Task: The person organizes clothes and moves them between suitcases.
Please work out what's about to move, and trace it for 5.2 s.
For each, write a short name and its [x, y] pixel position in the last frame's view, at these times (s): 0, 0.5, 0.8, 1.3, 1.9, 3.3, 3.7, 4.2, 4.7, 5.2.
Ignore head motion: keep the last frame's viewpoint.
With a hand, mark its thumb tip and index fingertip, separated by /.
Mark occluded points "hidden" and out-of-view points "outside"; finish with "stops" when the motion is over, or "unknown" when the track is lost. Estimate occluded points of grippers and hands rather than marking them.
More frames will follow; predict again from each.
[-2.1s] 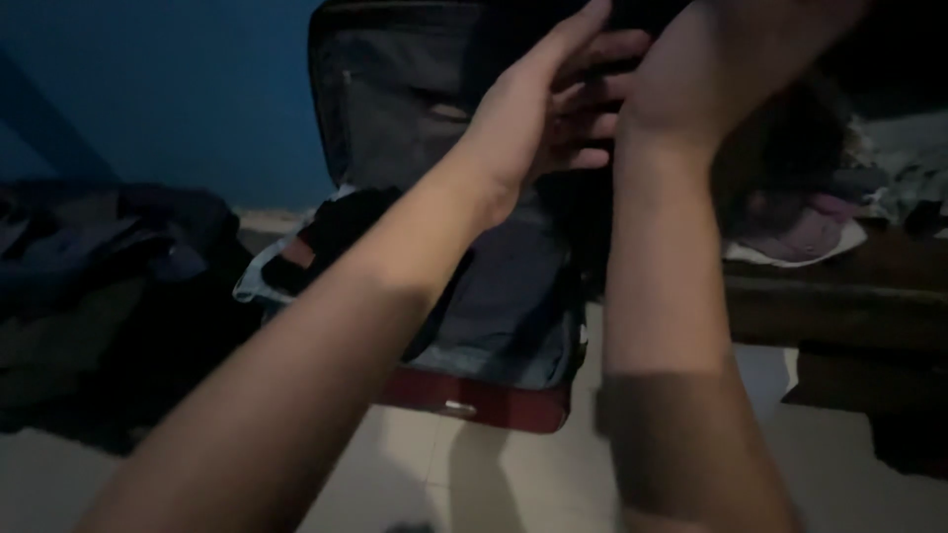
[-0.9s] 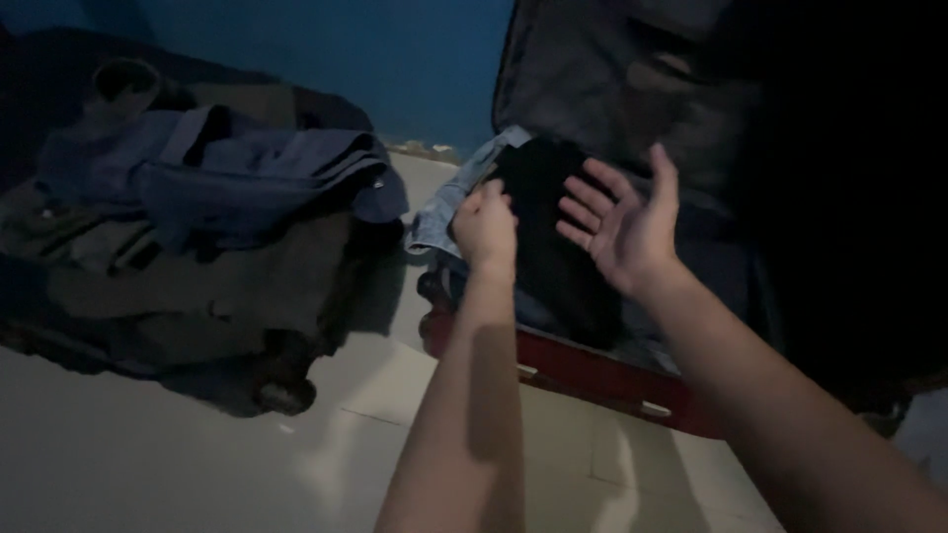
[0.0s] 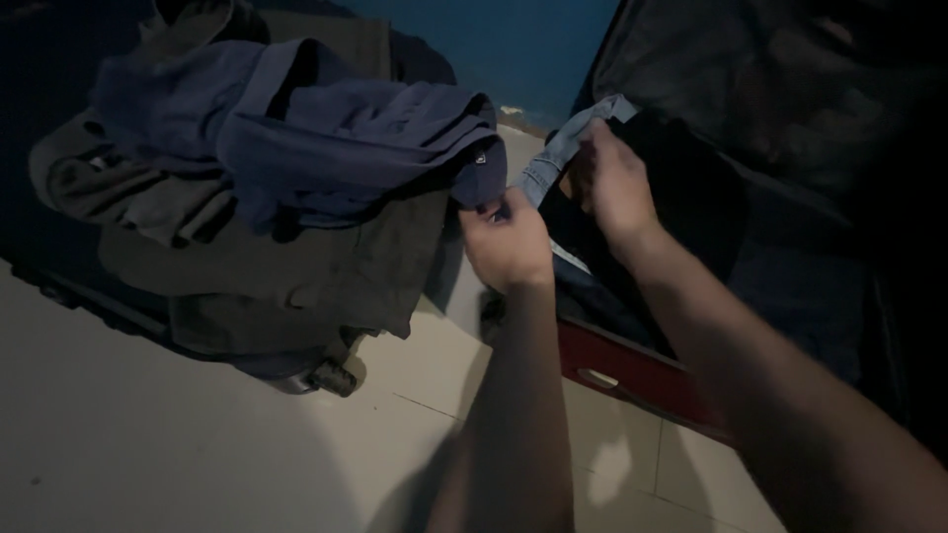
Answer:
light blue jeans: [548, 166] [540, 182] [536, 178] [542, 175] [539, 179] [559, 160] [558, 164] [585, 157] [566, 162] [560, 168]
left hand: [509, 190]/[491, 197] [501, 206]/[482, 216] [511, 217]/[496, 223] [529, 214]/[499, 189] [505, 222]/[486, 214] [527, 198]/[516, 183] [520, 208]/[508, 199] [575, 205]/[559, 191] [547, 223]/[534, 202] [547, 225]/[535, 205]
right hand: [601, 127]/[577, 143] [619, 137]/[567, 153] [618, 139]/[560, 160] [529, 218]/[550, 183] [520, 264]/[547, 184] [558, 217]/[552, 200] [558, 222]/[554, 202] [567, 214]/[561, 196] stops

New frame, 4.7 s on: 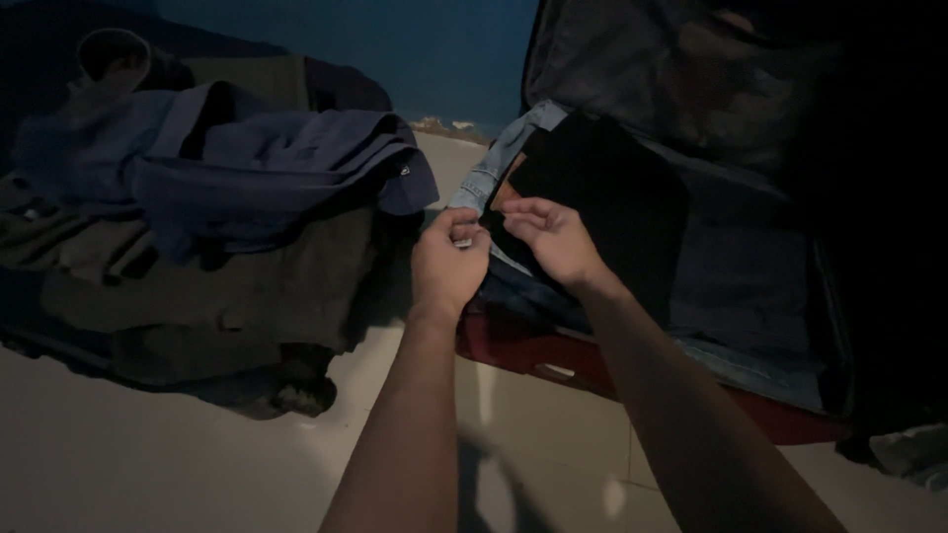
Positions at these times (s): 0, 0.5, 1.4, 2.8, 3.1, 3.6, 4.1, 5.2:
blue-purple shirt: [230, 166] [230, 166] [230, 166] [230, 166] [230, 166] [230, 166] [230, 166] [189, 172]
left hand: [486, 232]/[474, 214] [486, 235]/[476, 216] [475, 228]/[471, 216] [474, 231]/[472, 217] [474, 231]/[473, 219] [473, 229]/[472, 217] [480, 229]/[473, 217] [177, 187]/[88, 169]
right hand: [512, 223]/[506, 207] [511, 221]/[506, 207] [509, 220]/[503, 208] [508, 221]/[503, 208] [508, 221]/[502, 208] [507, 222]/[503, 209] [495, 236]/[500, 204] [298, 241]/[281, 130]

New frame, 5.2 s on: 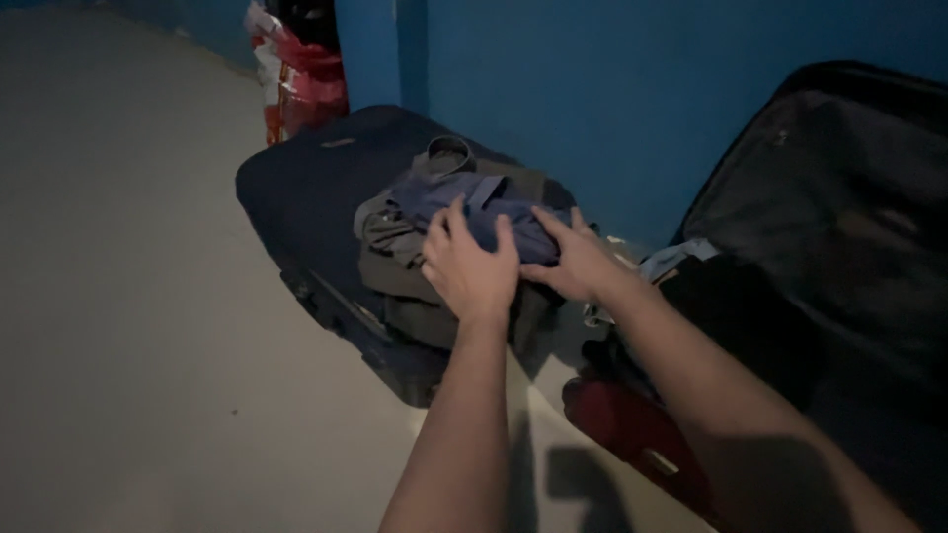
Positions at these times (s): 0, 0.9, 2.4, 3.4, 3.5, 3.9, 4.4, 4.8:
blue-purple shirt: [486, 215] [481, 218] [468, 228] [471, 233] [471, 233] [471, 234] [472, 230] [511, 221]
left hand: [490, 220]/[450, 199] [450, 216]/[414, 226] [429, 237]/[397, 240] [434, 240]/[404, 241] [433, 240]/[404, 241] [434, 242]/[404, 241] [441, 243]/[406, 234] [496, 204]/[454, 186]
right hand: [523, 275]/[537, 206] [478, 243]/[500, 175] [462, 285]/[469, 210] [449, 287]/[473, 214] [449, 286]/[473, 215] [450, 287]/[474, 215] [483, 282]/[481, 219] [552, 263]/[550, 249]

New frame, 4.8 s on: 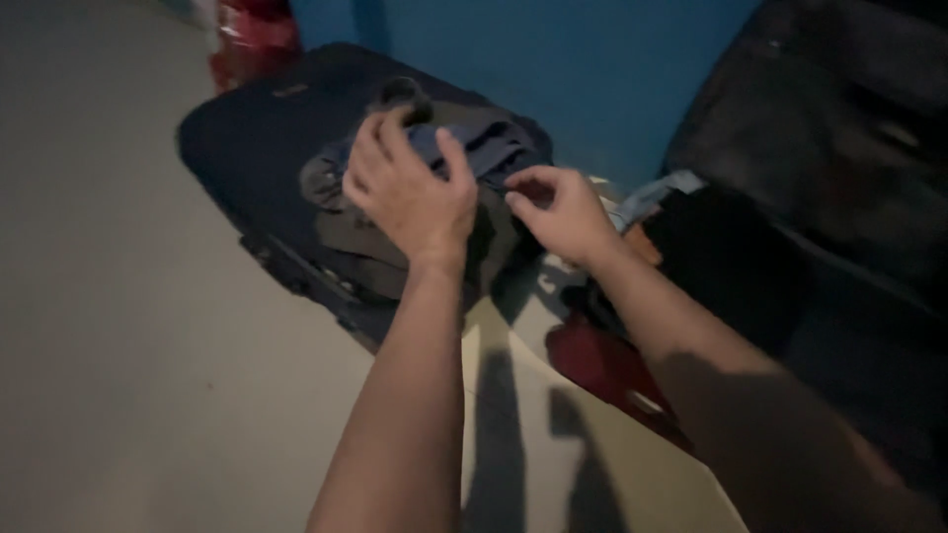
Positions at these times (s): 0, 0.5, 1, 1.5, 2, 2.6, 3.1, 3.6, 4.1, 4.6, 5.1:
black jeans with brown leather patch: [718, 269] [718, 269] [718, 269] [723, 268] [740, 256] [751, 258] [768, 253] [752, 248] [752, 258] [763, 262] [765, 265]
left hand: [441, 137]/[392, 118] [647, 232]/[643, 192] [637, 281]/[610, 274] [698, 270]/[644, 267] [725, 265]/[648, 290] [714, 272]/[681, 315] [741, 231]/[717, 269] [731, 244]/[690, 269] [696, 239]/[665, 259] [672, 243]/[659, 257] [659, 250]/[646, 253]
right hand: [511, 201]/[510, 187] [707, 249]/[705, 237] [703, 321]/[726, 282] [752, 344]/[734, 282] [782, 319]/[772, 273] [775, 330]/[766, 287] [778, 339]/[799, 275] [784, 319]/[795, 265] [754, 335]/[778, 294] [730, 289]/[739, 287] [738, 283]/[735, 278]

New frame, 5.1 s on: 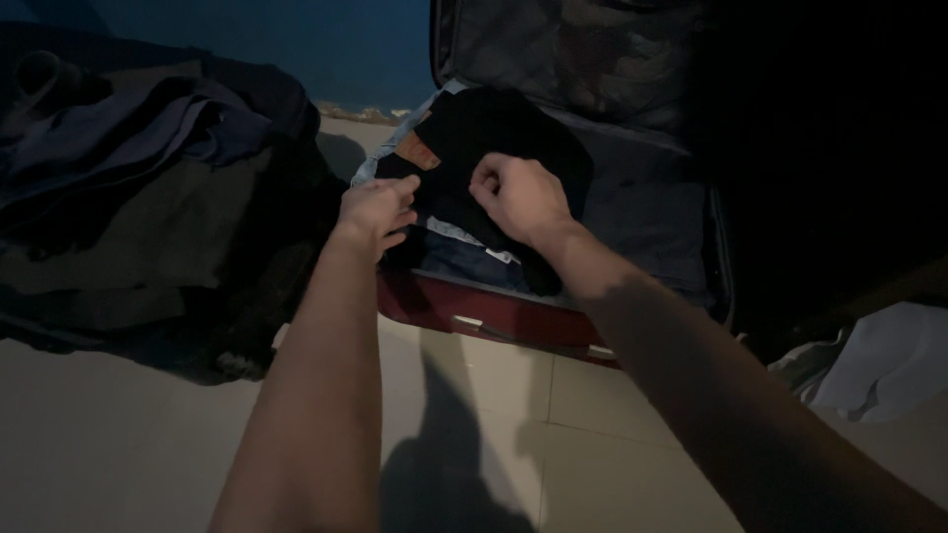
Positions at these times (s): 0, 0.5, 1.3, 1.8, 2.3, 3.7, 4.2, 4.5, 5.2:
left hand: [410, 181]/[405, 187] [390, 181]/[365, 184] [435, 211]/[428, 212] [438, 208]/[436, 207] [467, 256]/[463, 243] [510, 176]/[507, 169] [581, 291]/[591, 266] [578, 279]/[583, 270] [588, 256]/[602, 235]
right hand: [474, 191]/[475, 186] [480, 183]/[514, 148] [482, 240]/[527, 169] [507, 275]/[505, 178] [513, 257]/[512, 172] [531, 247]/[549, 178] [622, 270]/[626, 256] [628, 282]/[619, 265] [623, 244]/[630, 235]

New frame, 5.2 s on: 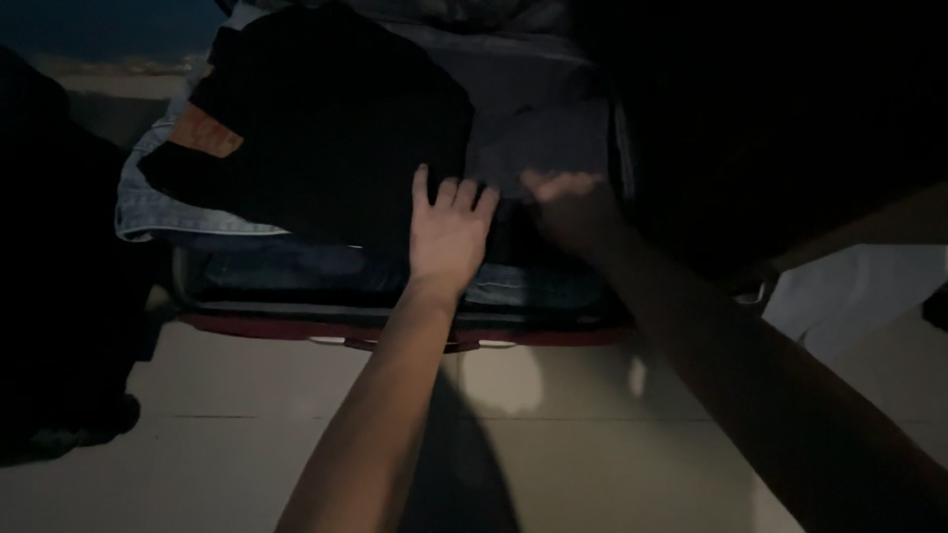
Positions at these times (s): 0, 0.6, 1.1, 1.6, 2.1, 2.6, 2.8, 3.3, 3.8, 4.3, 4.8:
left hand: [475, 221]/[489, 190] [474, 246]/[477, 204] [445, 249]/[444, 221] [296, 233]/[288, 207] [228, 252]/[227, 236] [233, 257]/[230, 244] [220, 228]/[213, 215] outside/[54, 89] outside outside outside
right hand: [529, 189]/[537, 176] [520, 204]/[542, 175] [452, 187]/[480, 159] [321, 177]/[347, 123] [329, 216]/[336, 138] [338, 207]/[343, 146] [300, 190]/[316, 131] [111, 75]/[136, 97] outside outside outside

